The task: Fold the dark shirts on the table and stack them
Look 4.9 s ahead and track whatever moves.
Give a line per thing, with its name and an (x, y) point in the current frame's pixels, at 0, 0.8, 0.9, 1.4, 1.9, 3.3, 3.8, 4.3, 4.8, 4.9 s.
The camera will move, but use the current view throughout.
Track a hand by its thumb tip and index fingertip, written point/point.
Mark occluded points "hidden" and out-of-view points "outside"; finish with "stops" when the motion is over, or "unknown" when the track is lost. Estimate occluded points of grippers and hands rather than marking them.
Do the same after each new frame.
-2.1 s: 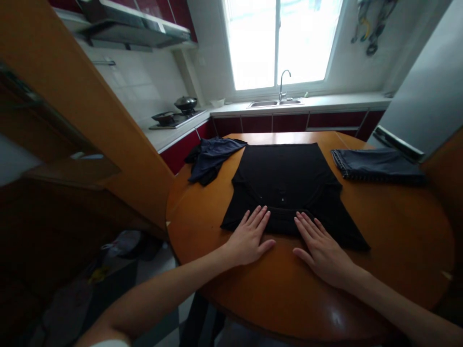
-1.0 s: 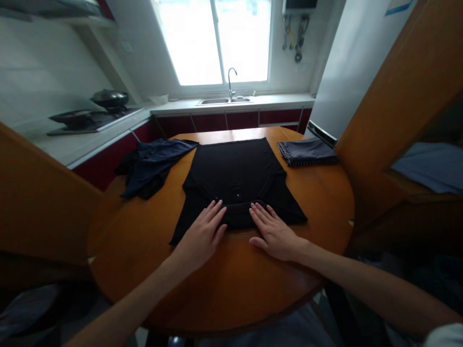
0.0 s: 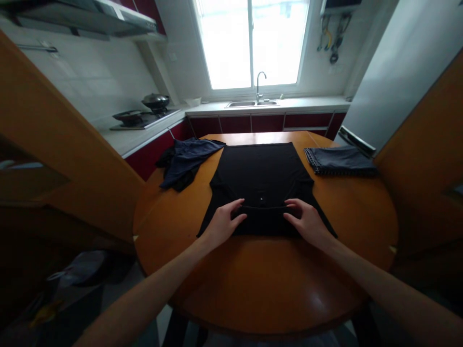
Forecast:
left hand: (245, 216)/(246, 203) (245, 247)/(254, 235) (245, 250)/(256, 237) (248, 223)/(249, 218) (266, 250)/(264, 219) (264, 253)/(261, 222) (252, 249)/(251, 220) (243, 245)/(252, 220) (229, 235)/(251, 227) (231, 235)/(251, 227)
right hand: (285, 214)/(284, 204) (287, 240)/(280, 234) (286, 243)/(279, 235) (284, 223)/(283, 214) (273, 245)/(267, 221) (281, 247)/(278, 220) (292, 243)/(292, 216) (282, 244)/(273, 219) (296, 236)/(278, 222) (302, 236)/(279, 224)

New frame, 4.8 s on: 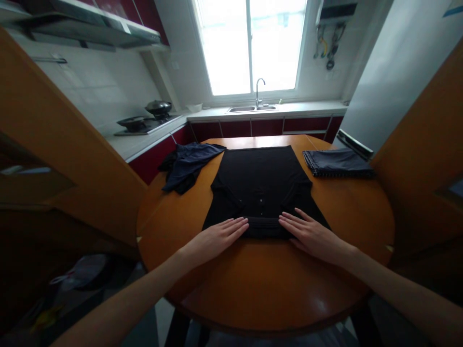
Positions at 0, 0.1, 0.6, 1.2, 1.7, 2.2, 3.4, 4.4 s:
black shirt: (262, 190) (262, 191) (262, 190) (263, 199) (262, 191) (262, 191) (260, 181) (258, 178)
left hand: (230, 235)/(251, 227) (232, 235)/(251, 227) (233, 234)/(252, 227) (234, 244)/(251, 237) (239, 209)/(244, 212) (221, 211)/(227, 207) (232, 179)/(229, 180) (262, 178)/(263, 170)
right hand: (295, 236)/(277, 222) (301, 235)/(278, 224) (303, 233)/(282, 227) (308, 245)/(289, 241) (290, 204)/(286, 202) (299, 204)/(295, 206) (282, 177)/(284, 181) (263, 176)/(260, 168)

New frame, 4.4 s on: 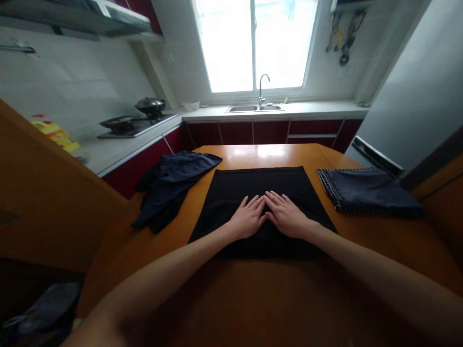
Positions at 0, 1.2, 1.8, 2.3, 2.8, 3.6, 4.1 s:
black shirt: (262, 212) (261, 211) (262, 211) (262, 211) (263, 225) (265, 247) (267, 256)
left hand: (267, 214)/(268, 199) (212, 203)/(209, 206) (240, 219)/(241, 204) (219, 255)/(224, 229) (189, 275)/(212, 261) (262, 228)/(256, 229) (273, 247)/(276, 228)
right hand: (268, 211)/(264, 196) (313, 196)/(310, 198) (288, 215)/(284, 200) (314, 243)/(311, 220) (345, 273)/(316, 256) (273, 228)/(275, 229) (273, 241)/(266, 223)

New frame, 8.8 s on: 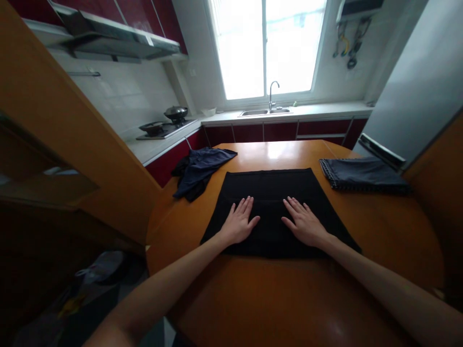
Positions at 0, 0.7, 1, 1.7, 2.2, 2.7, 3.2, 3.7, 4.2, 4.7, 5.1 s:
black shirt: (273, 211) (273, 211) (273, 211) (273, 211) (273, 211) (273, 211) (272, 212) (270, 217) (272, 220) (270, 220) (272, 224)
left hand: (259, 217)/(253, 199) (251, 226)/(252, 208) (250, 245)/(250, 222) (269, 287)/(274, 250) (237, 245)/(241, 226) (205, 252)/(206, 236) (209, 251)/(205, 252) (201, 259)/(197, 260) (265, 228)/(268, 211) (232, 227)/(226, 209) (233, 179)/(233, 171)
right hand: (282, 218)/(284, 201) (295, 222)/(294, 204) (297, 241)/(294, 219) (290, 268)/(282, 240) (317, 252)/(313, 228) (342, 248)/(337, 227) (356, 256)/(357, 258) (365, 262)/(363, 270) (274, 231)/(271, 212) (312, 214)/(312, 200) (304, 174)/(302, 169)

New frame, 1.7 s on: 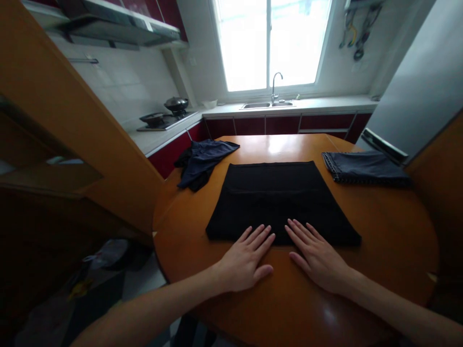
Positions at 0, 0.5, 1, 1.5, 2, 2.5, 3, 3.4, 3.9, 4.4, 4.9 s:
black shirt: (277, 201) (277, 201) (277, 201) (275, 202) (272, 207) (274, 209) (273, 211) (273, 216) (272, 219) (275, 215) (276, 220)
left hand: (272, 270)/(277, 237) (242, 232)/(245, 214) (211, 238)/(211, 223) (214, 238)/(210, 239) (206, 244)/(202, 246) (268, 216)/(271, 201) (236, 216)/(230, 199) (236, 171)/(236, 163) (235, 172)/(231, 170) unknown
right hand: (292, 254)/(285, 228) (318, 239)/(315, 217) (342, 236)/(338, 217) (355, 243)/(356, 245) (363, 249)/(362, 256) (277, 219)/(274, 201) (313, 205)/(314, 191) (307, 167)/(304, 162) (306, 170)/(308, 167) (314, 161)/(316, 161) (348, 187)/(341, 185)

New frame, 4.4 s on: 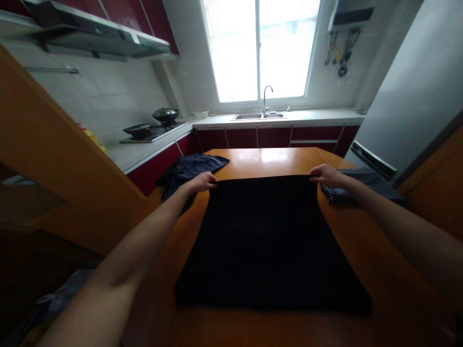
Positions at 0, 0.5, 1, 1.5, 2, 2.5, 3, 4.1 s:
black shirt: (268, 241) (267, 259) (269, 268) (269, 264) (269, 269) (270, 264) stops
right hand: (308, 180)/(310, 181) (347, 219)/(339, 215) (379, 280)/(356, 270) (382, 299)/(355, 287) (371, 295)/(347, 275) (274, 244)/(270, 224) (298, 244)/(303, 224) (271, 236)/(272, 219)

